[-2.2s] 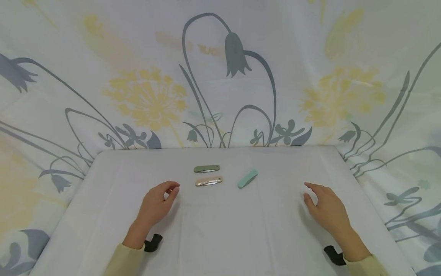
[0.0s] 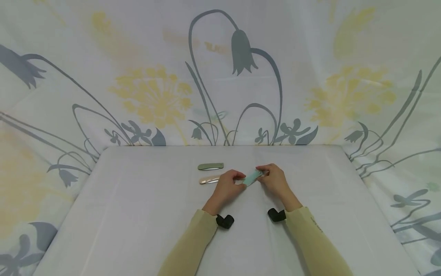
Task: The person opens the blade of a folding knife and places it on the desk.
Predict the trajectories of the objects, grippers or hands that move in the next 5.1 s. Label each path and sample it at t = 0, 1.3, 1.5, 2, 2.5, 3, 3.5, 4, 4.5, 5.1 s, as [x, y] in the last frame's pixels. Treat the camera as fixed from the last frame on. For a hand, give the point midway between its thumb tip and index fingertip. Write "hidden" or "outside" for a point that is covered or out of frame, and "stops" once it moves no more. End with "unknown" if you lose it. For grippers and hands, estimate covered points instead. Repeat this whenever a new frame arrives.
mint blue folding knife: [252, 178] [253, 179] [252, 182] [246, 191] [241, 189] [240, 191] [238, 193] [237, 190] [236, 190] [232, 189]
left hand: [247, 180] [247, 181] [246, 184] [243, 195] [240, 199] [241, 202] [237, 203] [237, 200] [236, 201] [228, 197]
right hand: [259, 173] [261, 178] [259, 180] [253, 184] [246, 194] [244, 198] [243, 199] [242, 195] [243, 197] [250, 193]

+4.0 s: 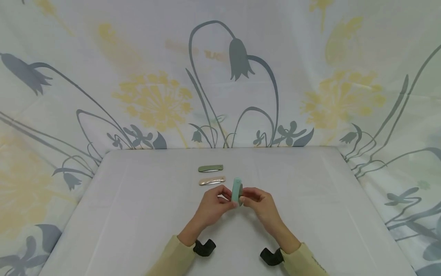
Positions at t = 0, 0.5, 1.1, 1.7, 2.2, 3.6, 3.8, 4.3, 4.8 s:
mint blue folding knife: [236, 191] [236, 190] [231, 189] [228, 191] [229, 200] [231, 205] [231, 204] stops
left hand: [236, 200] [236, 201] [228, 197] [222, 195] [221, 203] [218, 206] [217, 204] stops
right hand: [242, 196] [242, 197] [249, 193] [251, 196] [254, 201] [258, 199] [257, 198] [255, 199] [254, 201]

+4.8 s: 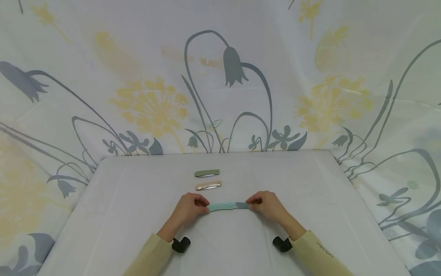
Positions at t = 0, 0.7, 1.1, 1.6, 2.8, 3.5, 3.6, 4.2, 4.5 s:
pale pink folding knife: [209, 186] [209, 186] [209, 186] [209, 186] [209, 185] [211, 186] [211, 185] [222, 187] [225, 191]
left hand: [211, 207] [209, 204] [201, 194] [197, 182] [200, 185] [202, 184] [202, 184] [215, 191] [219, 196]
right hand: [250, 204] [251, 204] [250, 198] [241, 185] [223, 181] [225, 182] [226, 181] [234, 177] [236, 179]

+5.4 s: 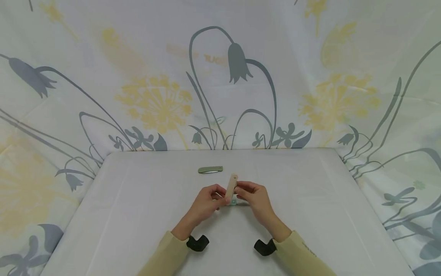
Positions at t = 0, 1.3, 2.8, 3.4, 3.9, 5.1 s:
pale pink folding knife: [231, 188] [231, 188] [224, 186] [222, 187] [225, 195] [225, 191]
left hand: [231, 196] [231, 198] [221, 192] [214, 187] [216, 193] [215, 189]
right hand: [237, 186] [236, 189] [241, 190] [245, 193] [249, 197] [255, 191]

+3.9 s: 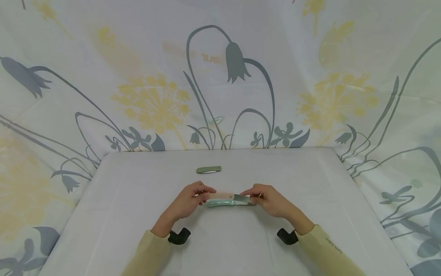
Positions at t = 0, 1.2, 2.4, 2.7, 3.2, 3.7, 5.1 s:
left hand: [214, 194] [213, 189] [213, 194] [208, 188] [199, 173] [199, 167] [201, 172]
right hand: [248, 197] [254, 191] [255, 192] [255, 188] [241, 175] [230, 166] [224, 168]

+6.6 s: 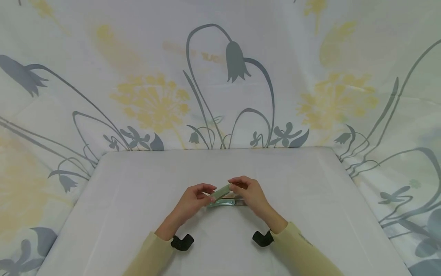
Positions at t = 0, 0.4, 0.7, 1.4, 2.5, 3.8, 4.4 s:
olive green folding knife: [220, 192] [225, 199] [224, 195] [224, 191] [222, 185] [217, 204] [220, 202]
left hand: [217, 193] [223, 203] [222, 200] [223, 197] [221, 189] [211, 206] [212, 201]
right hand: [232, 183] [233, 187] [232, 189] [228, 194] [229, 192] [242, 199] [246, 196]

